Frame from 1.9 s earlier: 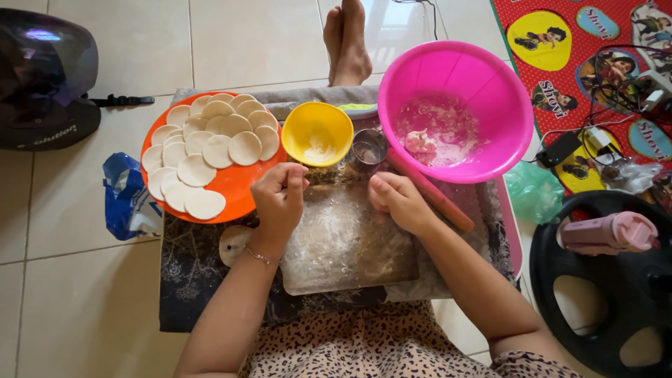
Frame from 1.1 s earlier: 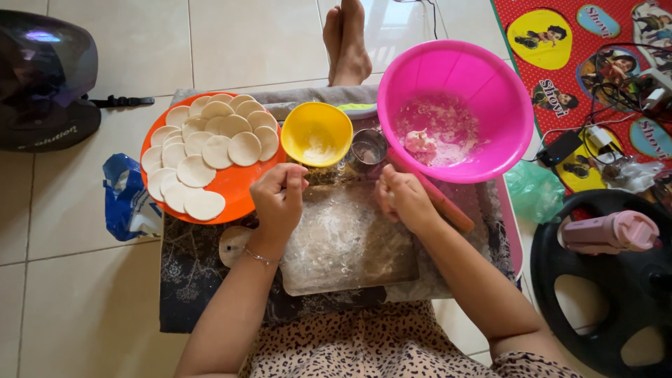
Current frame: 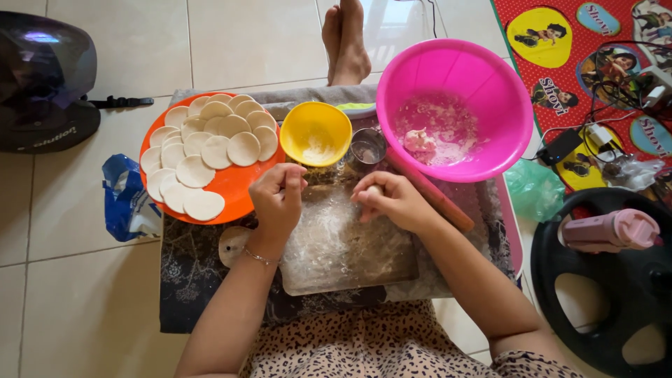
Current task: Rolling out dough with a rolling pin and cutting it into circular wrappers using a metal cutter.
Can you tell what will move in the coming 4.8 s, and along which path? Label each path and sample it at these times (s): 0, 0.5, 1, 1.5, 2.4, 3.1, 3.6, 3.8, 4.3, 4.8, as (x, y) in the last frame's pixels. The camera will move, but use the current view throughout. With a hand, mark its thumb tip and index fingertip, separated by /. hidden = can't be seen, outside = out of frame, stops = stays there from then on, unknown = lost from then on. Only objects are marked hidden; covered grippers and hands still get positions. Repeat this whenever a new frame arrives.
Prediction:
right hand: (360, 195)/(357, 190) (382, 165)/(384, 210) (375, 177)/(361, 181) (374, 174)/(377, 204) (379, 169)/(383, 212) (364, 189)/(370, 196) (382, 168)/(384, 208) (375, 177)/(366, 193) (382, 166)/(387, 209) (368, 182)/(362, 182)

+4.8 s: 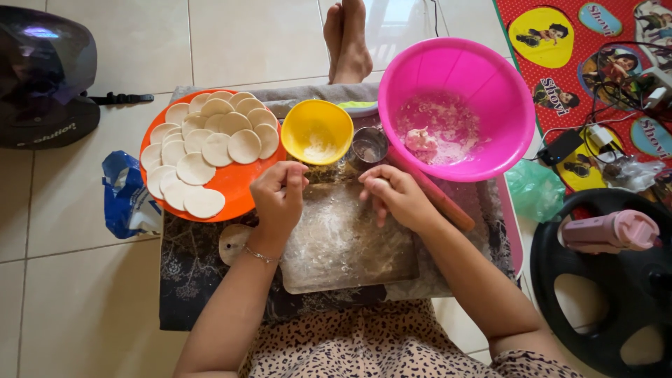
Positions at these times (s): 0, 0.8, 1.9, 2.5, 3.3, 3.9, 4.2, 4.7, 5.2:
right hand: (370, 180)/(363, 179) (381, 165)/(370, 190) (373, 177)/(361, 190) (363, 181)/(367, 200) (383, 180)/(370, 185) (379, 195)/(373, 183) (398, 169)/(387, 206) (380, 186)/(373, 190) (410, 167)/(394, 212)

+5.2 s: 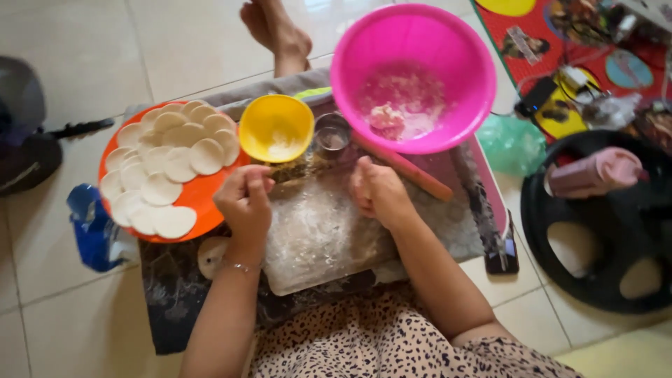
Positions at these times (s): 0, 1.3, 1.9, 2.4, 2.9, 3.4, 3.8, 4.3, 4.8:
right hand: (370, 152)/(364, 200) (371, 151)/(364, 198) (337, 182)/(338, 193) (355, 173)/(346, 157) (365, 160)/(363, 207) (343, 179)/(339, 175) (369, 157)/(366, 203) (350, 170)/(340, 169) (342, 186)/(343, 182)

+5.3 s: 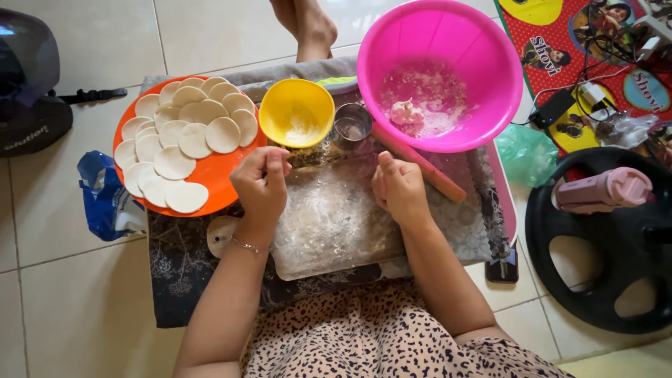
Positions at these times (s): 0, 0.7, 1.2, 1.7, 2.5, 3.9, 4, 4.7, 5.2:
small white dough ball: hidden (380, 180) hidden hidden hidden (392, 172) (394, 173) (348, 171) (349, 178)
right hand: (389, 149)/(384, 194) (391, 145)/(368, 176) (386, 144)/(382, 173) (405, 143)/(390, 188) (386, 148)/(383, 181) (398, 140)/(385, 176) (403, 140)/(386, 171) (331, 182)/(330, 177) (356, 139)/(362, 187)

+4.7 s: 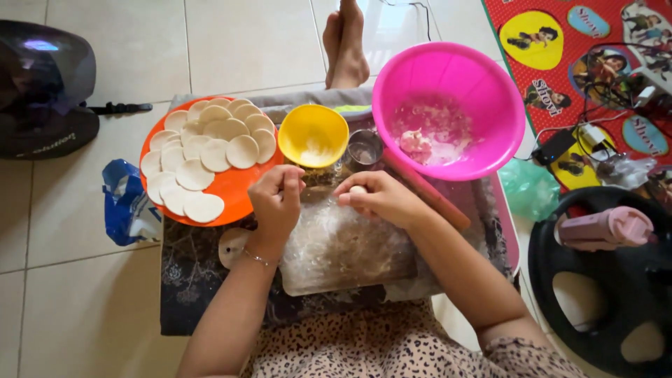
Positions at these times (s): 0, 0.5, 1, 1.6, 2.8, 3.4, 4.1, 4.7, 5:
right hand: (341, 201)/(340, 196) (366, 161)/(370, 207) (346, 186)/(348, 208) (353, 174)/(361, 210) (339, 193)/(334, 190) (358, 170)/(358, 199) (355, 178)/(364, 208) (340, 192)/(342, 195) (352, 185)/(358, 212)

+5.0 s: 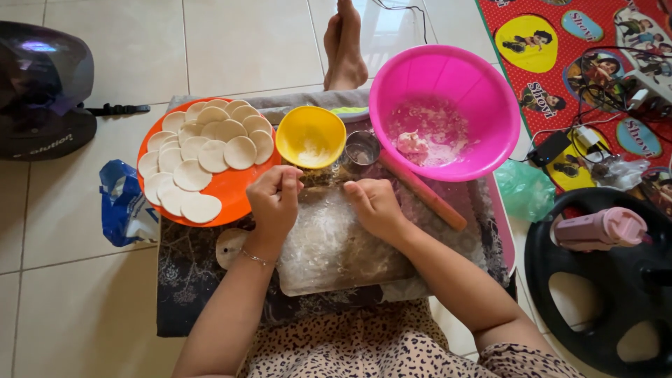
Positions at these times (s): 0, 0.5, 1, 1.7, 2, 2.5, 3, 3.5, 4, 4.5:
right hand: (350, 183)/(356, 211) (331, 203)/(345, 199) (340, 189)/(355, 216) (348, 176)/(351, 197) (340, 196)/(333, 194) (364, 159)/(370, 207) (354, 163)/(350, 194) (366, 159)/(369, 203) (352, 165)/(350, 194) (351, 172)/(363, 205)

